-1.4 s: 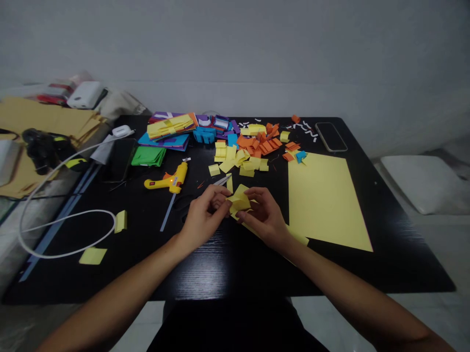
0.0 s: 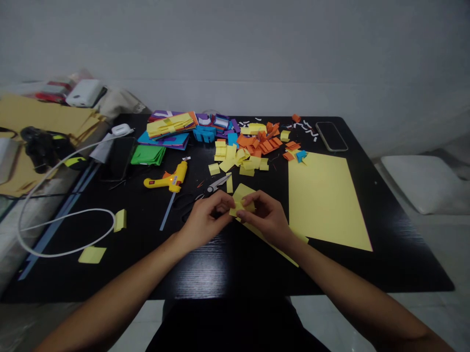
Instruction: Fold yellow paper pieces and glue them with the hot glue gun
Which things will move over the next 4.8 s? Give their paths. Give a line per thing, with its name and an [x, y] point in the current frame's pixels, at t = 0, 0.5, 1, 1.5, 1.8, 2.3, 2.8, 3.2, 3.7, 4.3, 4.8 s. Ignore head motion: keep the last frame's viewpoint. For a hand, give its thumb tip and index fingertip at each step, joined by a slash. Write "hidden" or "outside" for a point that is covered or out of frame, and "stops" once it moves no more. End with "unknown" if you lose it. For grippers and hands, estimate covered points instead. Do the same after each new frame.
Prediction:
right hand: [237, 214]/[246, 206] [238, 210]/[240, 201] [238, 208]/[238, 199] [237, 208]/[238, 202] [236, 209]/[237, 203] [236, 208]/[238, 205] [237, 207]/[238, 204] [237, 207]/[238, 202] [237, 208]/[237, 204] [239, 207]/[237, 202] [239, 206]/[236, 200]

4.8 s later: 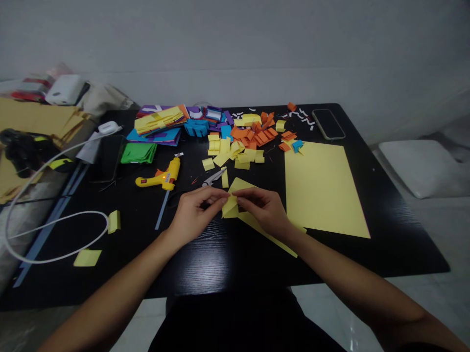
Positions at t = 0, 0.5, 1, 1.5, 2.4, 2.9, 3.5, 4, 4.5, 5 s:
left hand: [227, 199]/[230, 197] [227, 198]/[231, 196] [232, 202]/[232, 197] [231, 201]/[231, 199] [232, 204]/[232, 208] [225, 197]/[231, 197] [224, 200]/[224, 200] [225, 198]/[226, 197] [226, 198]/[228, 196] [220, 211]/[236, 201]
right hand: [235, 201]/[231, 195] [235, 201]/[232, 195] [234, 202]/[233, 198] [232, 206]/[233, 200] [234, 204]/[232, 202] [238, 202]/[230, 194] [240, 214]/[237, 211] [233, 216]/[230, 214] [232, 211]/[228, 206] [236, 213]/[230, 204]

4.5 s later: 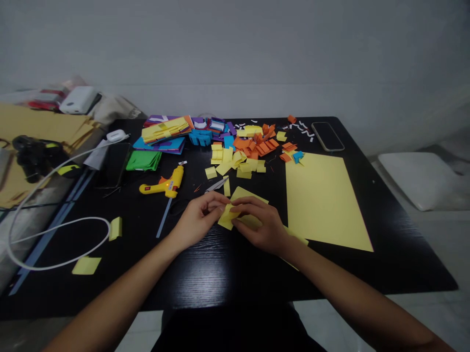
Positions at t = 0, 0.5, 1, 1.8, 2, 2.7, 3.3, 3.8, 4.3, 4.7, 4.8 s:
left hand: [228, 207]/[230, 205] [222, 220]/[238, 210] [229, 220]/[228, 219] [233, 211]/[228, 207] [232, 211]/[228, 207] [233, 210]/[227, 208] [233, 213]/[229, 207] stops
right hand: [234, 220]/[230, 215] [238, 222]/[232, 213] [232, 222]/[235, 217] [235, 218]/[240, 208] [235, 216]/[241, 204] stops

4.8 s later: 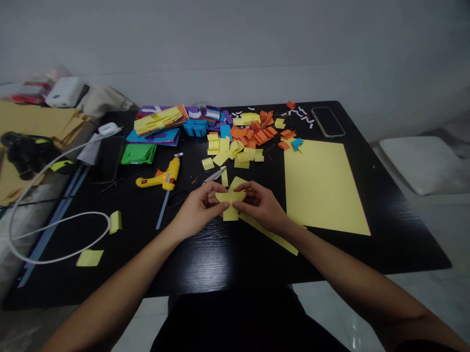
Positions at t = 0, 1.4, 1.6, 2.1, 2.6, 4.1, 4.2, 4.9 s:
left hand: [231, 204]/[227, 194] [231, 202]/[227, 192] [234, 205]/[231, 197] [231, 201]/[230, 198] [226, 201]/[231, 201] [231, 201]/[227, 205] [228, 199]/[224, 201] [229, 196]/[226, 196]
right hand: [232, 205]/[235, 193] [235, 199]/[239, 191] [234, 200]/[238, 195] [233, 202]/[233, 199] [235, 199]/[235, 193] [235, 199]/[240, 192] [231, 207]/[235, 194] [231, 205]/[236, 203]

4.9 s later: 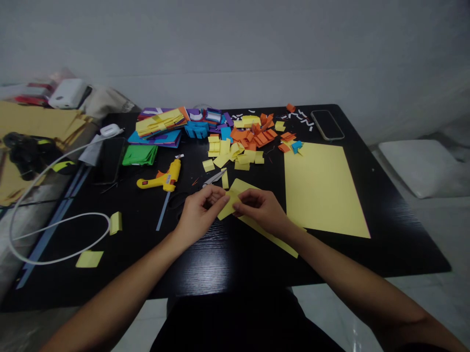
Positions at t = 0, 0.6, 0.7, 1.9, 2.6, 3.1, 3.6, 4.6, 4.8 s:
left hand: [229, 198]/[226, 198] [230, 202]/[233, 201] [229, 202]/[233, 202] [233, 204]/[228, 211] [232, 201]/[227, 210] [233, 202]/[231, 203] [231, 202]/[231, 205] [226, 193]/[229, 196] [232, 201]/[225, 211]
right hand: [231, 206]/[236, 205] [234, 204]/[237, 201] [238, 200]/[237, 204] [233, 204]/[237, 195] [232, 202]/[234, 202] [232, 204]/[234, 205] [229, 206]/[231, 208] [232, 204]/[237, 210] [233, 201]/[236, 205]

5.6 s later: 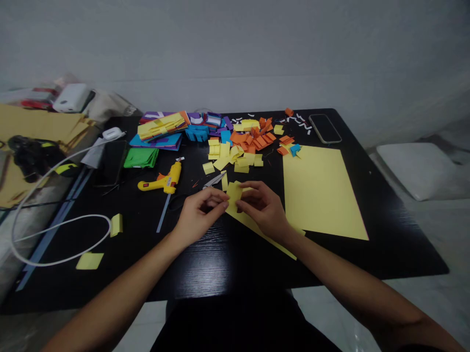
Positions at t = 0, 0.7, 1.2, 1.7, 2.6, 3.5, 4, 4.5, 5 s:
small folded yellow paper piece: [234, 196] [225, 200] [227, 205] [227, 207] [226, 206] [227, 205] [226, 203] [225, 204] [228, 208]
right hand: [235, 204]/[238, 188] [232, 205]/[229, 196] [234, 202]/[231, 196] [233, 205]/[234, 200] [234, 206]/[231, 200] [234, 207]/[228, 201] [233, 205]/[233, 198] [234, 203]/[234, 201] [232, 204]/[233, 204]

